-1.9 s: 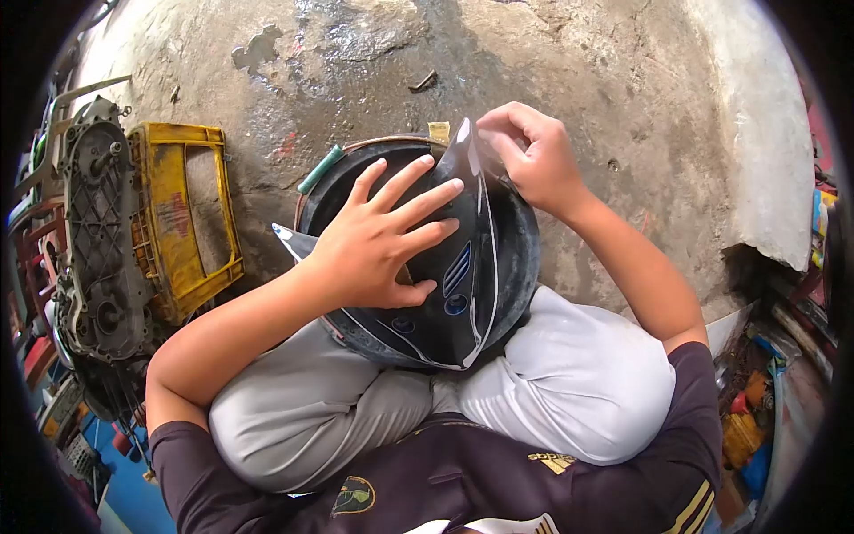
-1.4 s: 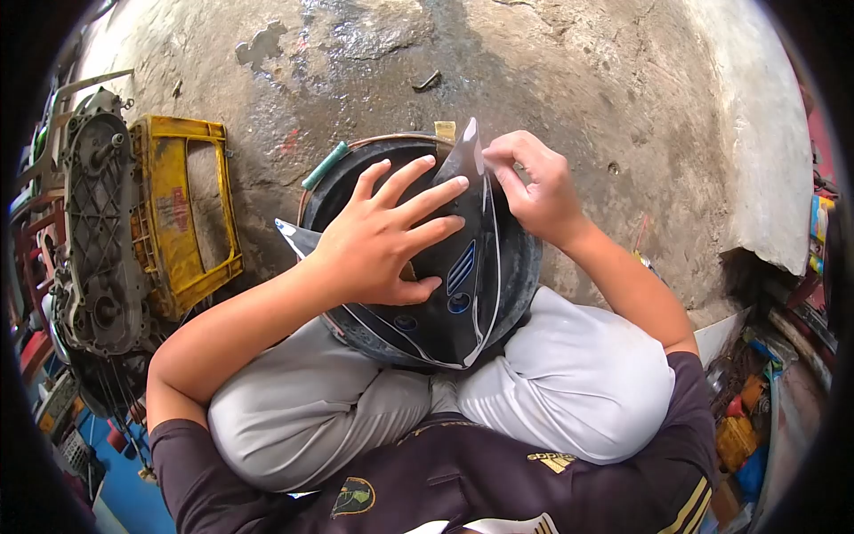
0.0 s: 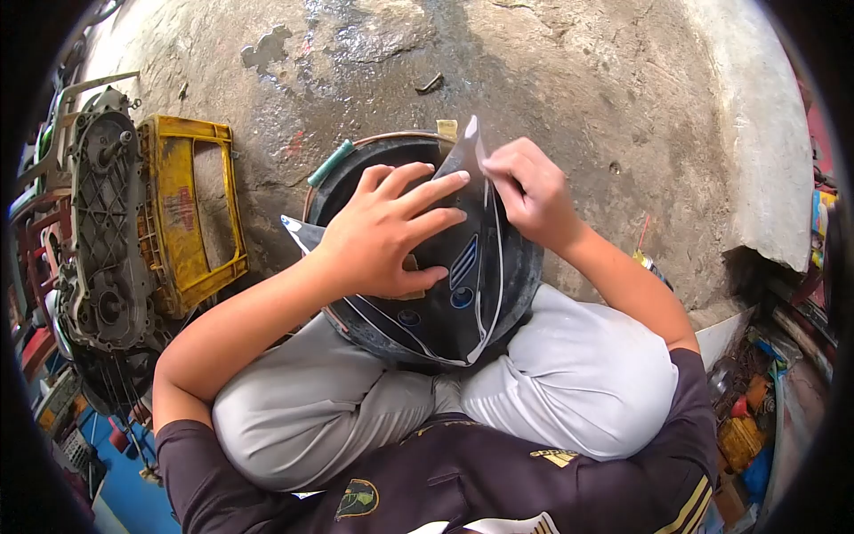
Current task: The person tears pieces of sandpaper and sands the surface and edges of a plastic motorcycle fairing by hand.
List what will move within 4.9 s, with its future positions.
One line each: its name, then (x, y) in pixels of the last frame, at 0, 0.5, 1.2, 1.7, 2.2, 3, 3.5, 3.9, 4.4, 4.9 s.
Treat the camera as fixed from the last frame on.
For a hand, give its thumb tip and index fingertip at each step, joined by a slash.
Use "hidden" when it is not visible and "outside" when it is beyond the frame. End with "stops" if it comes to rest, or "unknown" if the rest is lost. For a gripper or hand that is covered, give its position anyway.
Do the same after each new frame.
yellow-backed sandpaper sheet: (411, 271) (411, 271) (378, 254) (400, 267) (435, 222) (433, 220) (492, 253) (505, 270) (514, 277) (505, 319)
left hand: (431, 268)/(459, 217) (441, 276)/(472, 208) (381, 278)/(358, 245) (367, 308)/(365, 283) (395, 255)/(410, 221) (414, 243)/(415, 214) (486, 281)/(484, 253) (511, 306)/(506, 278) (500, 330)/(494, 310) (508, 387)/(503, 365)
right hand: (495, 172)/(491, 166) (521, 181)/(516, 171) (561, 389)/(536, 343) (569, 258)/(545, 222) (556, 282)/(543, 246) (584, 232)/(574, 211) (600, 220)/(595, 182) (566, 306)/(560, 273) (562, 336)/(558, 304) (568, 387)/(570, 363)

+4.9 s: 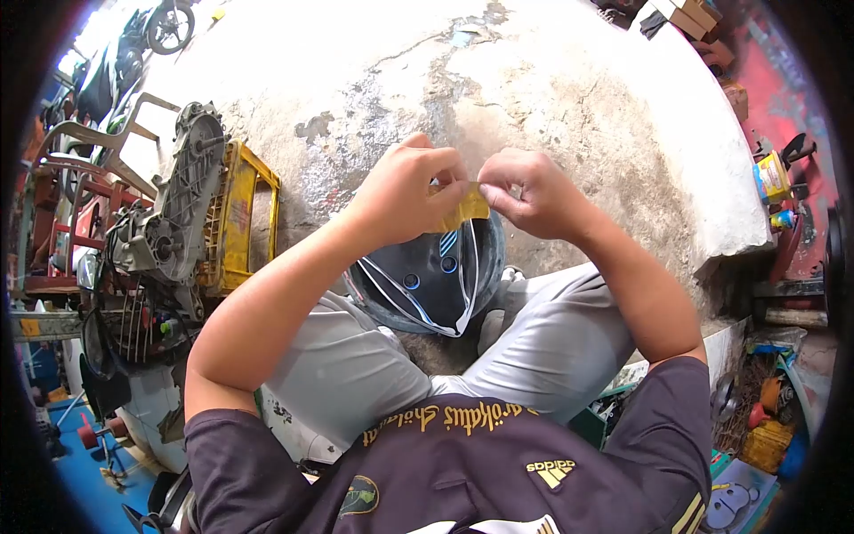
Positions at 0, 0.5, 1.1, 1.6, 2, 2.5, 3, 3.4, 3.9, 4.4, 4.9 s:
yellow-backed sandpaper sheet: (463, 206) (460, 213) (463, 226) (479, 227) (485, 224) (490, 217) (482, 220) (475, 232) (475, 239) stops
left hand: (459, 192)/(455, 184) (460, 190)/(456, 183) (464, 203)/(456, 195) (481, 197)/(477, 198) (487, 193)/(483, 196) (491, 183)/(486, 186) (480, 184)/(473, 183) (479, 200)/(472, 198) (476, 207)/(470, 206) (487, 199)/(481, 197) (483, 189)/(482, 191)
right hand: (488, 193)/(488, 187) (490, 191)/(488, 188) (488, 207)/(484, 201) (504, 198)/(495, 190) (506, 192)/(496, 190) (511, 183)/(504, 183) (510, 189)/(508, 186) (507, 211)/(500, 207) (505, 211)/(499, 210) (509, 199)/(497, 205) (506, 192)/(495, 202)

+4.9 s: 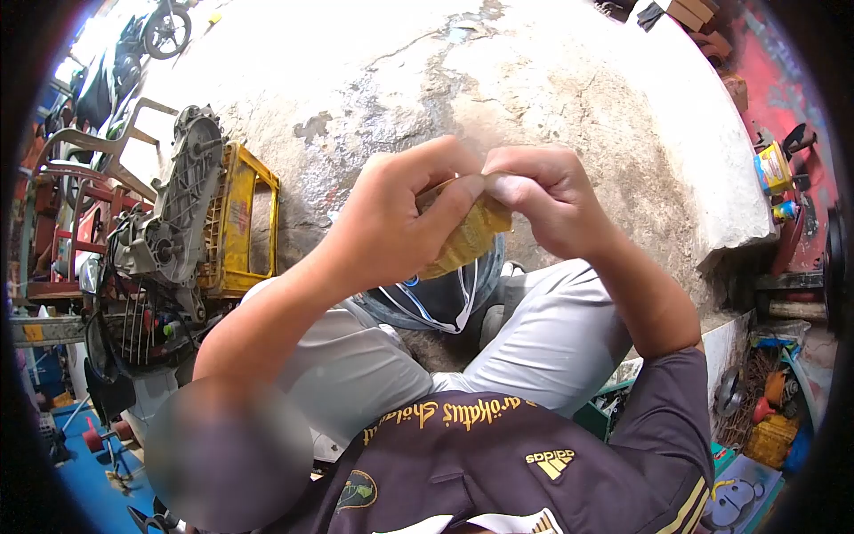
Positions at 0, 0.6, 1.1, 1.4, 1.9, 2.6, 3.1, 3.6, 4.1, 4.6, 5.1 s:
yellow-backed sandpaper sheet: (468, 232) (465, 236) (461, 231) (454, 223) (460, 234) (459, 249) (445, 204) (460, 209) (458, 208) (458, 219) (449, 188)
left hand: (471, 181)/(471, 183) (465, 200)/(467, 199) (470, 208)/(463, 203) (466, 208)/(460, 203) (463, 221)/(464, 210) (470, 214)/(478, 205) (474, 202)/(471, 199) (481, 217)/(480, 205) (473, 213)/(477, 200) (477, 210)/(475, 201) (464, 193)/(462, 184)
right hand: (496, 184)/(486, 195) (494, 200)/(485, 206) (500, 200)/(491, 199) (498, 219)/(492, 210) (503, 221)/(489, 211) (503, 214)/(489, 209) (506, 203)/(493, 202) (511, 219)/(501, 206) (506, 222)/(502, 205) (506, 214)/(509, 200) (494, 206)/(500, 191)

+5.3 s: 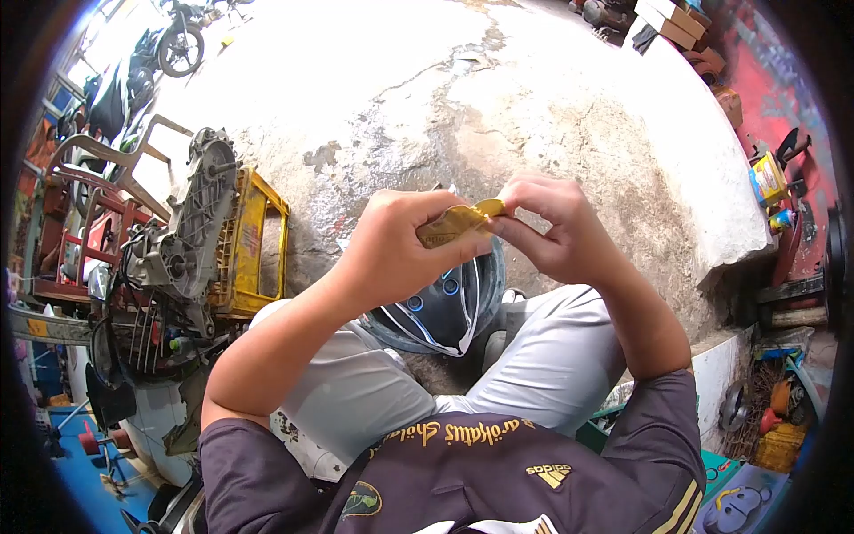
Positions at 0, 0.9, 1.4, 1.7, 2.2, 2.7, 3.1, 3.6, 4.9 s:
yellow-backed sandpaper sheet: (451, 223) (445, 239) (456, 241) (457, 237) (451, 232) (454, 223) stops
left hand: (472, 234)/(466, 217) (453, 250)/(445, 243) (456, 234)/(457, 245) (459, 236)/(458, 241) (459, 240)/(458, 241) (460, 229)/(468, 221) (465, 223)/(461, 214) (469, 228)/(462, 227) (481, 219)/(481, 219)
right hand: (493, 227)/(499, 219) (480, 247)/(478, 242) (476, 232)/(471, 246) (481, 238)/(466, 239) (483, 240)/(473, 244) (492, 224)/(481, 224) (493, 224)/(486, 224) (494, 233)/(479, 232) (500, 207)/(488, 222)

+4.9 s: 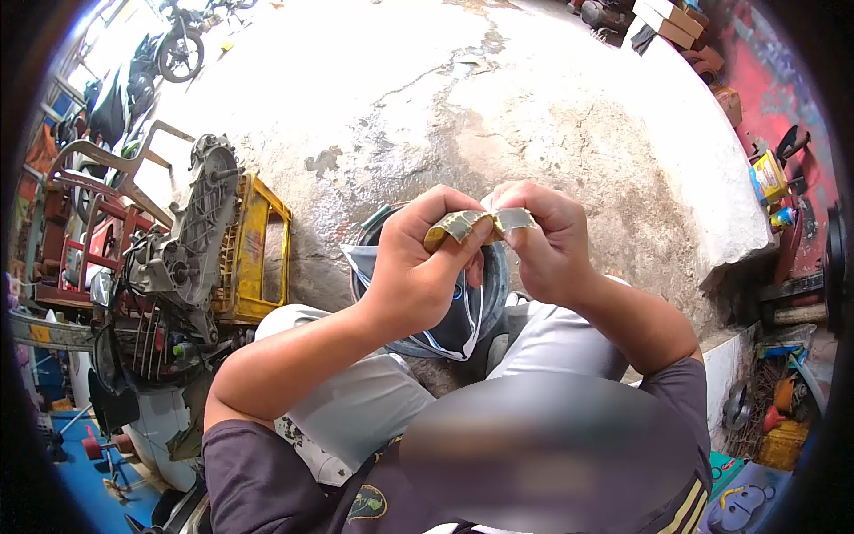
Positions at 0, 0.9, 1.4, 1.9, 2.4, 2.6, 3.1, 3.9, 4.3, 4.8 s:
yellow-backed sandpaper sheet: (455, 227) (462, 240) (458, 256) (456, 254) (457, 251) (463, 260) (457, 255) (406, 193) (439, 214) (418, 204)
small torn sandpaper strip: hidden hidden hidden hidden hidden hidden hidden (530, 211) (488, 223) (465, 216)
left hand: (486, 226)/(485, 226) (464, 248)/(471, 236) (457, 264)/(464, 255) (466, 261)/(474, 255) (454, 261)/(466, 246) (461, 276)/(473, 250) (473, 250)/(473, 237) (423, 198)/(417, 204) (474, 231)/(454, 218) (459, 226)/(440, 209)
right hand: (504, 214)/(492, 229) (503, 252)/(494, 242) (501, 263)/(485, 256) (499, 262)/(484, 256) (501, 263)/(490, 255) (505, 267)/(493, 259) (499, 248)/(485, 240) (527, 206)/(515, 200) (497, 212)/(484, 201) (480, 220)/(468, 209)

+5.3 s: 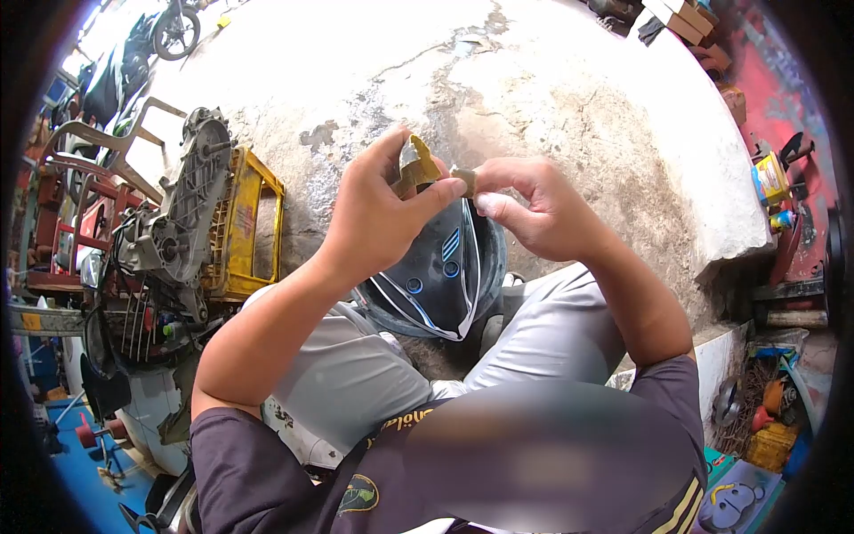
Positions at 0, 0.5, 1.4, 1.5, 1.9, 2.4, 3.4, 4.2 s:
left hand: (458, 187)/(432, 175) (463, 183)/(441, 170) (462, 179)/(437, 169) (459, 180)/(438, 173) (459, 183)/(439, 169) (462, 191)/(439, 175) (464, 193)/(448, 181) (456, 192)/(439, 182)

